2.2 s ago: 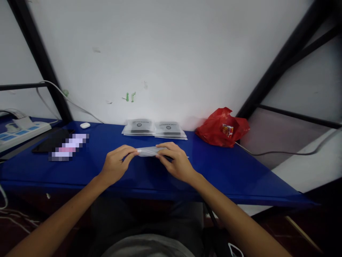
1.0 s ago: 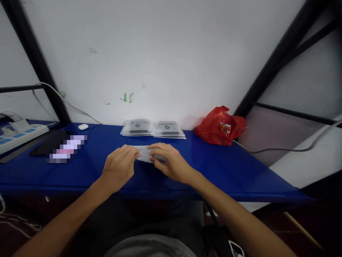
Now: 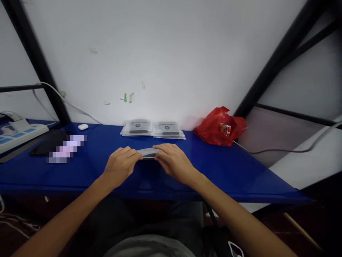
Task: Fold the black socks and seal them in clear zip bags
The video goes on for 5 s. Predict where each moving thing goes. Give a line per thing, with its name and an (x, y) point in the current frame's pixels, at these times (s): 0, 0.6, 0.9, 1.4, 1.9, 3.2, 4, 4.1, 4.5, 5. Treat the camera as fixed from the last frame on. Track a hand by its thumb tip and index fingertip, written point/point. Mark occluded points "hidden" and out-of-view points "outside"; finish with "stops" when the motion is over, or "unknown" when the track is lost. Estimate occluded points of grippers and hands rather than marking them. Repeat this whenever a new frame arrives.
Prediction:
frosted zip bag with black socks inside: (148, 153) (148, 151) (147, 152) (147, 152) (133, 159) (102, 145) (111, 132) stops
left hand: (138, 156)/(141, 158) (148, 156)/(147, 143) (147, 155)/(144, 143) (149, 153)/(152, 146) (145, 157)/(139, 154) (112, 143)/(108, 137) (120, 130)/(117, 126) (120, 130)/(117, 126) (119, 129)/(118, 126) (131, 134)/(130, 128)
right hand: (158, 158)/(153, 158) (158, 159)/(156, 147) (156, 159)/(154, 148) (161, 156)/(156, 147) (167, 150)/(164, 145) (166, 154)/(164, 152) (164, 155)/(163, 151) (164, 155)/(163, 151) (164, 153)/(162, 150) (168, 156)/(163, 150)

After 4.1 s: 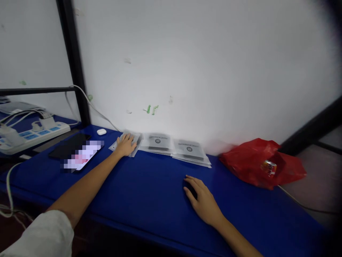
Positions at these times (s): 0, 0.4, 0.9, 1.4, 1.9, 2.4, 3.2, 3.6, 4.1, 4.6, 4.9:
frosted zip bag with logo: (157, 141) (157, 141) (157, 141) (157, 141) (157, 141) (157, 141) (157, 143) (155, 146) (161, 169) (163, 165) (170, 165)
left hand: (136, 142)/(134, 137) (135, 142)/(134, 137) (149, 152)/(147, 144) (161, 169)/(160, 163) (161, 169)/(159, 162) (160, 169)/(159, 162) (158, 167)/(158, 163) (158, 164)/(157, 163) (162, 182)/(165, 185) (162, 174)/(166, 179) (178, 178)/(179, 177)
right hand: (185, 187)/(182, 180) (186, 186)/(183, 179) (191, 192)/(184, 180) (191, 191)/(183, 178) (190, 189)/(183, 177) (190, 187)/(183, 177) (170, 155)/(167, 153) (167, 161)/(164, 160) (182, 187)/(179, 187) (190, 182)/(188, 182) (197, 183)/(193, 183)

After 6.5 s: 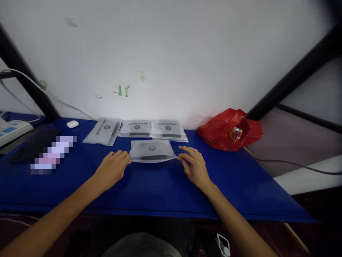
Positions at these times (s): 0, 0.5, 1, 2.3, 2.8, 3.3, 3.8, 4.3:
frosted zip bag with logo: (152, 151) (149, 160) (154, 170) (155, 175) (129, 162) (91, 158) (88, 157) (88, 157)
black socks: hidden hidden hidden (160, 166) (169, 159) (167, 158) stops
left hand: (128, 161)/(129, 165) (149, 154)/(149, 147) (148, 155)/(142, 161) (137, 152)/(136, 155) (110, 140)/(110, 144) (95, 129)/(94, 126) (137, 155)/(134, 147) (171, 170)/(172, 160)
right hand: (180, 157)/(177, 158) (173, 160)/(173, 161) (164, 163)/(165, 158) (161, 165)/(159, 158) (176, 159)/(176, 158) (174, 158)/(175, 156) (184, 158)/(186, 152) (184, 159)/(186, 152)

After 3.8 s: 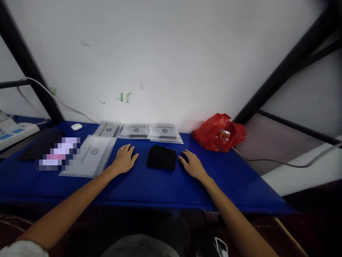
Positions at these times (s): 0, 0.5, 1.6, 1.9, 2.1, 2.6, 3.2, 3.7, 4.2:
black socks: (162, 158) (163, 157) (159, 158) (148, 166) (148, 165) (152, 161) (148, 158) stops
left hand: (137, 154)/(134, 147) (167, 166)/(169, 158) (153, 156)/(152, 156) (130, 149)/(126, 144) (139, 163)/(131, 156) (129, 161)/(130, 156) (132, 155)/(131, 152) (130, 156)/(130, 153) (131, 159)/(129, 153)
right hand: (180, 157)/(181, 153) (180, 158)/(181, 153) (180, 158)/(180, 153) (181, 156)/(181, 152) (161, 167)/(160, 160) (171, 164)/(168, 160) (164, 155)/(163, 151) (165, 156)/(162, 150) (164, 159)/(163, 152)

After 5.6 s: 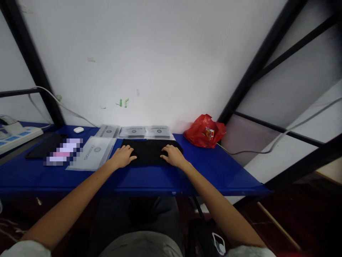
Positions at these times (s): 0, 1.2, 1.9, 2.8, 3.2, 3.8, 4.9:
black socks: (149, 153) (150, 161) (150, 159) (149, 160) (148, 157) (149, 157) (149, 162)
left hand: (136, 156)/(134, 152) (137, 155)/(136, 149) (137, 157)/(137, 153) (123, 171)/(125, 170) (127, 153)/(128, 152) (133, 165)/(134, 157) (126, 157)/(123, 160)
right hand: (161, 156)/(161, 151) (169, 153)/(170, 150) (165, 157)/(165, 151) (167, 172)/(163, 172) (165, 157)/(172, 164) (162, 173)/(162, 161) (170, 161)/(168, 163)

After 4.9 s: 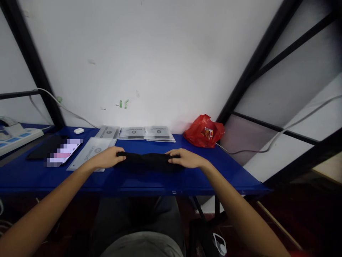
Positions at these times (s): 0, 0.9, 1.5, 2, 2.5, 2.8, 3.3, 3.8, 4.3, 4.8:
black socks: (149, 161) (151, 157) (151, 159) (140, 157) (148, 158) (152, 159) (150, 158) (149, 157) (143, 159) (149, 158)
left hand: (126, 157)/(123, 160) (135, 159)/(131, 153) (130, 166)/(123, 165) (115, 143)/(114, 140) (137, 144)/(137, 144) (141, 154)/(143, 148) (133, 150)/(128, 148) (136, 155)/(131, 155) (126, 148)/(127, 143) (158, 162)/(160, 156)
right hand: (169, 161)/(167, 163) (169, 154)/(167, 149) (177, 154)/(173, 147) (174, 152)/(173, 150) (173, 155)/(172, 151) (173, 155)/(172, 152) (168, 151)/(166, 146) (145, 161)/(141, 154) (167, 157)/(166, 152) (168, 158)/(167, 153)

